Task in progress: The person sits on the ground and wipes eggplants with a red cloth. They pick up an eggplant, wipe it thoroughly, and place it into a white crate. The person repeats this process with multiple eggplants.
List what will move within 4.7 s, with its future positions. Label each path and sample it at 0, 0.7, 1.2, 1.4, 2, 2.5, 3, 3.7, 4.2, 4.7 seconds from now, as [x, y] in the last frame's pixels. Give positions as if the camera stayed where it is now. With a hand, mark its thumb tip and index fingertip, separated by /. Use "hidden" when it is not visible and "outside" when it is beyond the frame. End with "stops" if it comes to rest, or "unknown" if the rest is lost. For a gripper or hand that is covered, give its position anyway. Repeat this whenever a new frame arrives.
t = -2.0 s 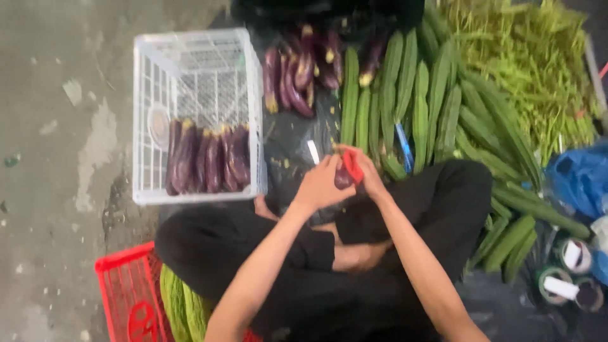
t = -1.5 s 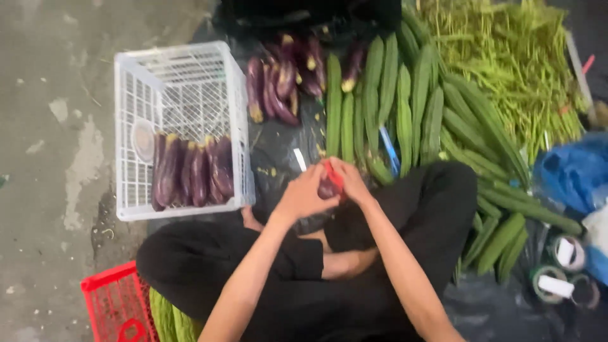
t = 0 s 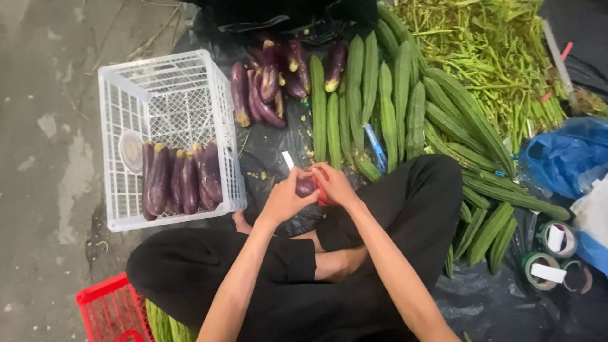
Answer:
purple eggplant: [305, 186] [299, 184] [307, 187] [306, 188] [305, 189] [304, 190] [312, 185] [294, 179] [297, 182] [292, 179]
red cloth: [322, 192] [321, 195] [321, 199] [340, 178] [300, 185] [313, 181] [321, 175] [314, 187] [313, 190] [308, 194]
left hand: [323, 193]/[302, 181] [317, 188]/[297, 178] [322, 193]/[302, 180] [324, 194]/[301, 182] [321, 202]/[308, 184] [324, 203]/[310, 167] [335, 192]/[302, 161] [289, 160]/[295, 171] [290, 164]/[286, 185] [277, 155]/[286, 174]
right hand: [314, 171]/[311, 169] [313, 174]/[309, 173] [312, 174]/[308, 176] [357, 155]/[347, 155] [278, 199]/[291, 189] [301, 183]/[305, 173] [336, 171]/[316, 167] [297, 202]/[303, 184] [309, 203]/[308, 194] [291, 209]/[295, 192]

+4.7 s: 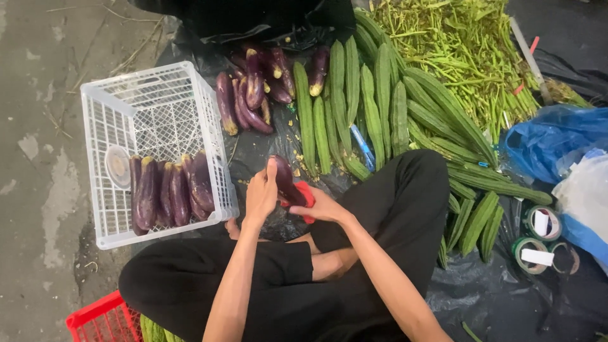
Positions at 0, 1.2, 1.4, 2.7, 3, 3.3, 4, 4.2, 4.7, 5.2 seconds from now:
purple eggplant: [287, 183] [284, 199] [285, 199] [280, 200] [284, 200] [285, 196] [287, 197] [291, 204] [291, 202] [299, 205]
red cloth: [303, 198] [312, 217] [314, 219] [310, 218] [306, 211] [309, 206] [318, 214] [319, 227] [325, 192] [318, 213]
left hand: [271, 160]/[281, 179] [260, 168]/[278, 172] [262, 170]/[274, 184] [257, 172]/[276, 189] [264, 176]/[280, 190] [263, 172]/[280, 182] [270, 173]/[277, 181] [271, 182]/[279, 190] [266, 177]/[281, 176] [278, 179]/[296, 180]
right hand: [287, 214]/[290, 197] [297, 226]/[295, 211] [296, 228]/[299, 222] [293, 233]/[291, 217] [291, 224]/[288, 199] [297, 218]/[297, 196] [300, 225]/[302, 206] [306, 241]/[316, 234] [350, 173]/[316, 175] [331, 174]/[310, 190]

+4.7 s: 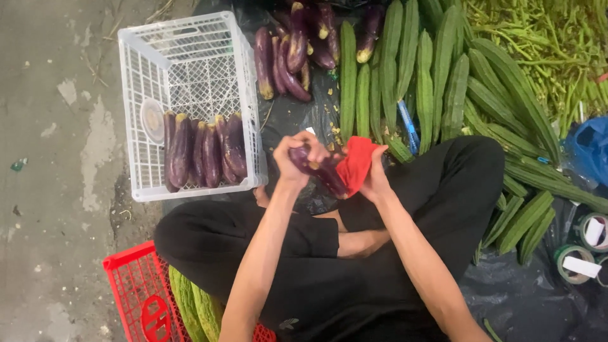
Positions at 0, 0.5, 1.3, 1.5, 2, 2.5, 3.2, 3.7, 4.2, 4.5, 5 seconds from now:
purple eggplant: [320, 171] [328, 175] [325, 179] [312, 163] [317, 153] [331, 163] [328, 165] [327, 160] [337, 163] [334, 157] [339, 166]
red cloth: [355, 164] [346, 185] [351, 202] [343, 184] [347, 181] [355, 160] [347, 159] [347, 159] [356, 162] [350, 151] [351, 158]
left hand: [296, 142]/[312, 143] [309, 145]/[328, 148] [308, 144]/[328, 145] [287, 138]/[303, 137] [296, 132]/[320, 137] [339, 177]/[315, 171] [334, 182]/[323, 168] [326, 175]/[314, 157] [324, 163]/[325, 151] [343, 173]/[325, 167] [333, 168]/[330, 150]
right hand: [386, 146]/[347, 145] [365, 146]/[340, 160] [351, 192]/[338, 183] [331, 165]/[326, 152] [331, 192]/[327, 167] [355, 170]/[352, 152] [353, 165]/[352, 153] [357, 167]/[357, 154] [342, 185]/[346, 152] [350, 147]/[354, 142] [353, 162]/[357, 152]

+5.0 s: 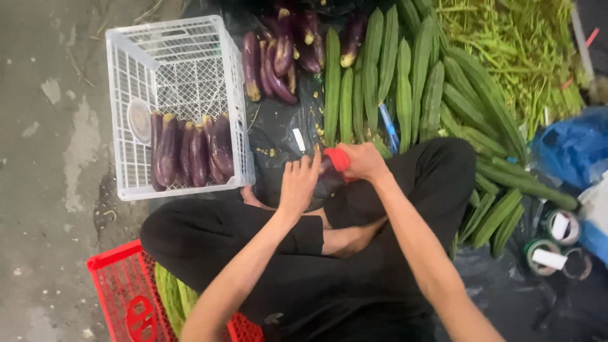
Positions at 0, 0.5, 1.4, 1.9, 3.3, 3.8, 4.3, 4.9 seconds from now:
purple eggplant: [325, 167] [320, 181] [324, 170] [322, 169] [332, 148] [339, 166] [336, 171] [334, 170]
red cloth: [337, 160] [335, 172] [340, 155] [338, 157] [361, 136] [359, 143] [350, 158] [353, 169]
left hand: [319, 169]/[316, 151] [330, 198]/[314, 194] [335, 184]/[328, 177] [331, 183]/[319, 168] [339, 169]/[329, 161] [342, 182]/[334, 189] [337, 185]/[321, 173] [322, 182]/[322, 160]
right hand: [339, 164]/[343, 154] [339, 172]/[342, 164] [337, 153]/[341, 142] [339, 159]/[344, 148] [376, 118]/[357, 111] [398, 116]/[351, 112] [338, 147]/[337, 142] [337, 150]/[342, 174]

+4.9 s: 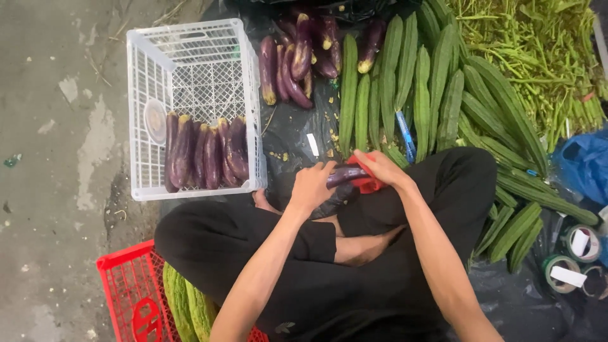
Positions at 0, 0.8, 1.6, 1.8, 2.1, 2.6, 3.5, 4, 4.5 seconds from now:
purple eggplant: [345, 175] [345, 165] [351, 165] [353, 164] [356, 163] [353, 167] [352, 169] [349, 172] [343, 166]
red cloth: [366, 175] [369, 152] [377, 156] [377, 154] [379, 150] [374, 154] [371, 154] [366, 151] [365, 154]
left hand: [333, 187]/[333, 165] [345, 182]/[331, 167] [348, 182]/[337, 161] [349, 181]/[338, 161] [351, 183]/[340, 163] [350, 186]/[338, 169] [349, 186]/[335, 169] [362, 185]/[342, 183] [341, 180]/[329, 164]
right hand: [351, 156]/[354, 180] [369, 149]/[362, 117] [390, 137]/[367, 134] [389, 134]/[366, 130] [394, 128]/[370, 128] [380, 130]/[364, 136] [365, 128]/[363, 140] [364, 126]/[356, 133] [363, 155]/[363, 141]

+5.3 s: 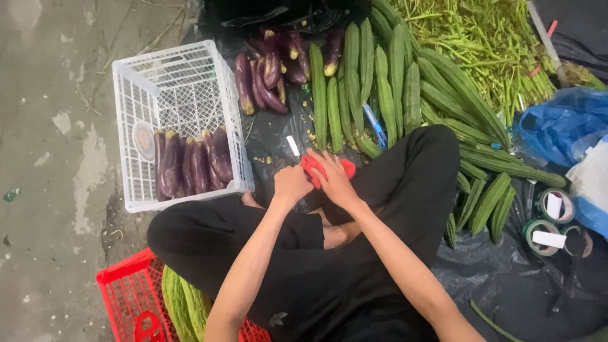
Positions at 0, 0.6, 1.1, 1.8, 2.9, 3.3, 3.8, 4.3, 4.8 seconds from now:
purple eggplant: [316, 169] [312, 170] [311, 172] hidden [327, 191] [322, 169] [302, 198] [310, 181] [314, 138]
red cloth: [325, 168] [327, 170] [328, 171] [303, 175] [345, 184] [342, 193] [326, 191] stops
left hand: [311, 182]/[302, 174] [314, 182]/[310, 157] [315, 187]/[318, 156] [315, 175]/[307, 164] [311, 179]/[322, 176] [307, 178]/[314, 157] [321, 169]/[311, 153] [314, 207]/[304, 166] [317, 182]/[321, 170]
right hand: [311, 170]/[307, 150] [321, 164]/[320, 156] [324, 164]/[320, 156] [295, 178]/[301, 156] [327, 160]/[340, 152] [328, 148]/[325, 155] [319, 167]/[323, 158] [321, 166]/[322, 162] [318, 172]/[321, 147]

